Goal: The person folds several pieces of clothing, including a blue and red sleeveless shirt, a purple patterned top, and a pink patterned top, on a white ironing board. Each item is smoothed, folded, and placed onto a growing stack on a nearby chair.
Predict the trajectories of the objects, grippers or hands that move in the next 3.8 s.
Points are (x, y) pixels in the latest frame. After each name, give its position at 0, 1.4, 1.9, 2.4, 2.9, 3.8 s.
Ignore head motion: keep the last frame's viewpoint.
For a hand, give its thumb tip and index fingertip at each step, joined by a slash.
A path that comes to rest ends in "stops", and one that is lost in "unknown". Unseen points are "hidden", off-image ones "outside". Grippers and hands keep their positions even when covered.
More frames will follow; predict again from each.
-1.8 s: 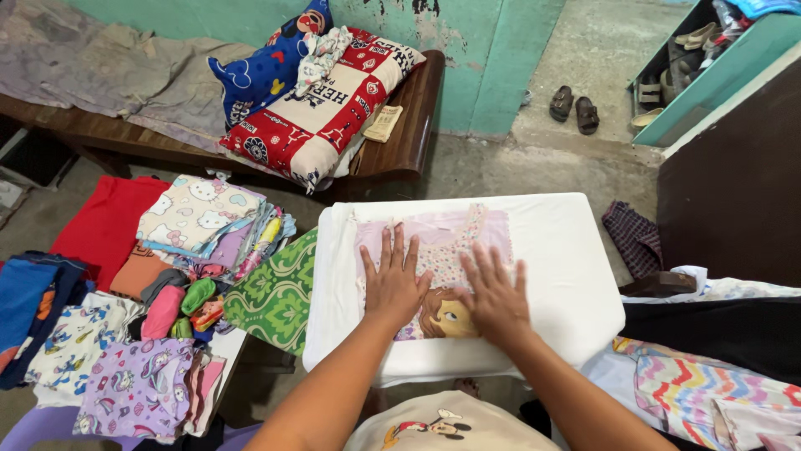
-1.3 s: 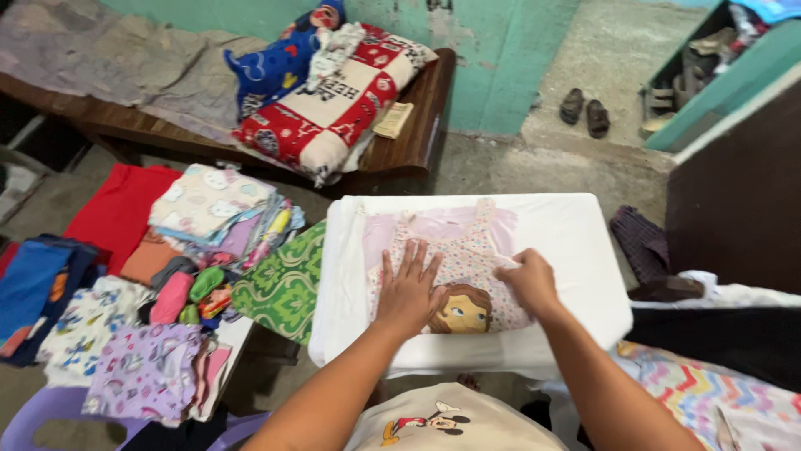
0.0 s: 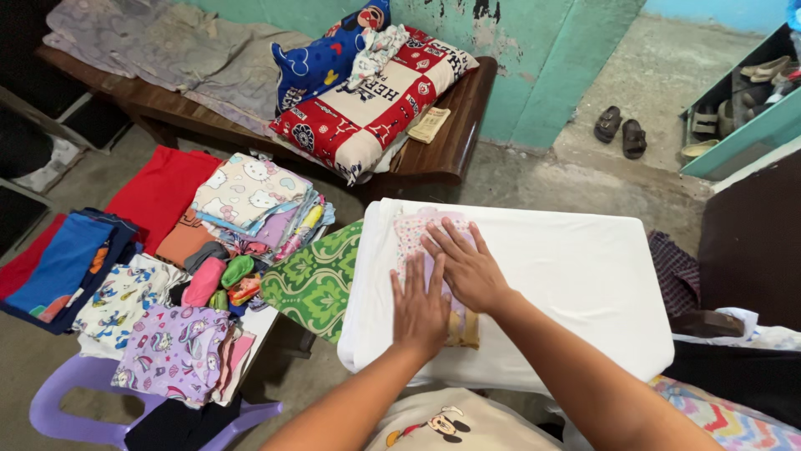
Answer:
purple dotted princess top set: (438, 276) (372, 329) (254, 387) (145, 353) (154, 347) (141, 362)
left hand: (450, 296)/(440, 257) (326, 301)/(338, 296) (205, 360)/(216, 343) (99, 334)/(107, 314) (158, 368)/(156, 330) (314, 450)/(322, 408)
right hand: (443, 270)/(429, 237) (407, 339)/(409, 307) (305, 383)/(314, 357) (191, 356)/(203, 333) (180, 380)/(175, 345) (324, 446)/(353, 404)

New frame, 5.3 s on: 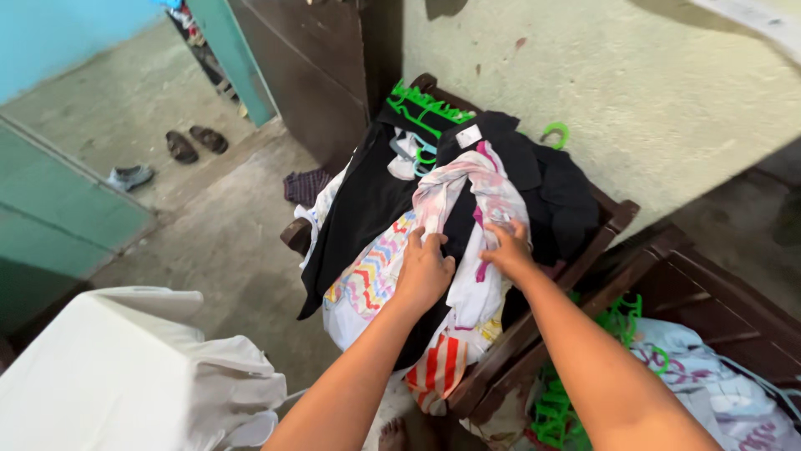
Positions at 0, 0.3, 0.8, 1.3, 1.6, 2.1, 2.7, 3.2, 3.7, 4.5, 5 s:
pink and white patterned garment: (466, 182) (467, 179) (481, 203) (321, 333) outside outside outside outside outside outside outside
left hand: (450, 262)/(441, 237) (452, 257)/(442, 236) (454, 231)/(440, 202) (292, 305)/(284, 270) outside outside outside outside outside outside outside
right hand: (480, 258)/(486, 227) (487, 238)/(498, 218) (493, 185)/(509, 165) (361, 285)/(340, 254) (139, 366)/(113, 352) outside/(103, 414) outside outside outside outside (26, 423)/(22, 426)

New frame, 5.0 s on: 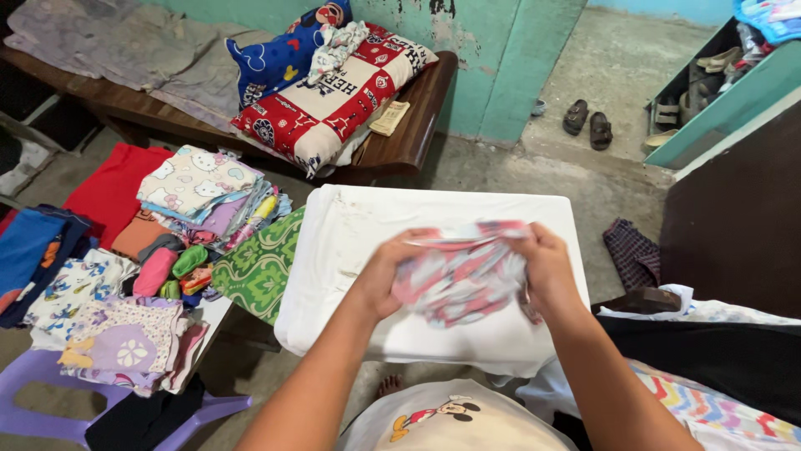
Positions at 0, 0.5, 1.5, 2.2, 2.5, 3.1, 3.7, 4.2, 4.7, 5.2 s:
pink and white patterned garment: (466, 273) (460, 280) (460, 281) (459, 294) (461, 292) (458, 284) (463, 284) (463, 286) (450, 285) (472, 267)
left hand: (423, 248)/(437, 234) (430, 242)/(438, 238) (432, 249)/(442, 246) (448, 267)/(455, 257) (452, 282)/(447, 269) (434, 267)/(433, 261) (428, 266)/(423, 257) (438, 284)/(437, 277) (433, 251)/(449, 257) (391, 250)/(371, 235)
right hand: (508, 239)/(505, 238) (482, 268)/(491, 260) (474, 274)/(468, 254) (462, 275)/(464, 259) (483, 260)/(479, 247) (494, 263)/(479, 238) (488, 263)/(479, 241) (490, 256)/(478, 246) (464, 266)/(470, 255) (586, 231)/(605, 222)

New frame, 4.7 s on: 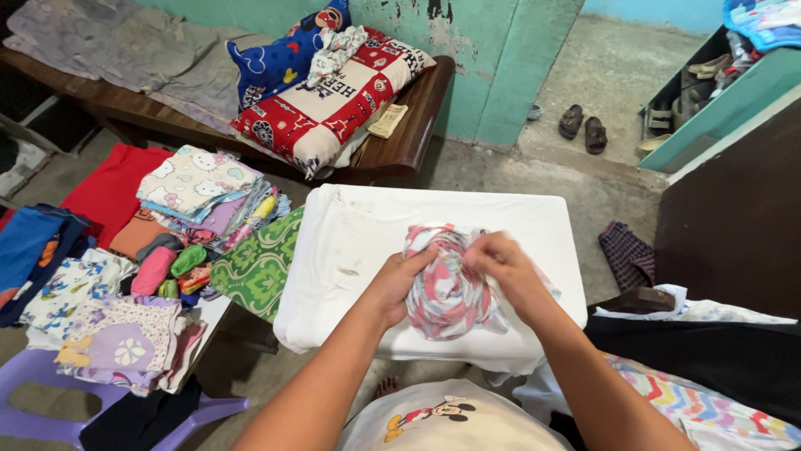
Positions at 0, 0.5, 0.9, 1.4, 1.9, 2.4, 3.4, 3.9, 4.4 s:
pink and white patterned garment: (451, 282) (471, 265) (468, 268) (468, 236) (473, 263) (468, 270) (466, 274) (471, 271) (468, 279)
left hand: (434, 249)/(449, 255) (392, 249)/(372, 234) (441, 299)/(447, 328) (337, 227)/(353, 211) (443, 264)/(448, 253) (433, 267)/(427, 239) (414, 244)/(427, 235) (431, 264)/(439, 258) (435, 277)/(442, 272)
right hand: (465, 263)/(470, 253) (583, 230)/(601, 221) (462, 256)/(471, 257) (593, 211)/(591, 222) (461, 279)/(455, 235) (486, 235)/(484, 231) (488, 261)/(471, 242) (505, 239)/(485, 242) (485, 250)/(470, 246)

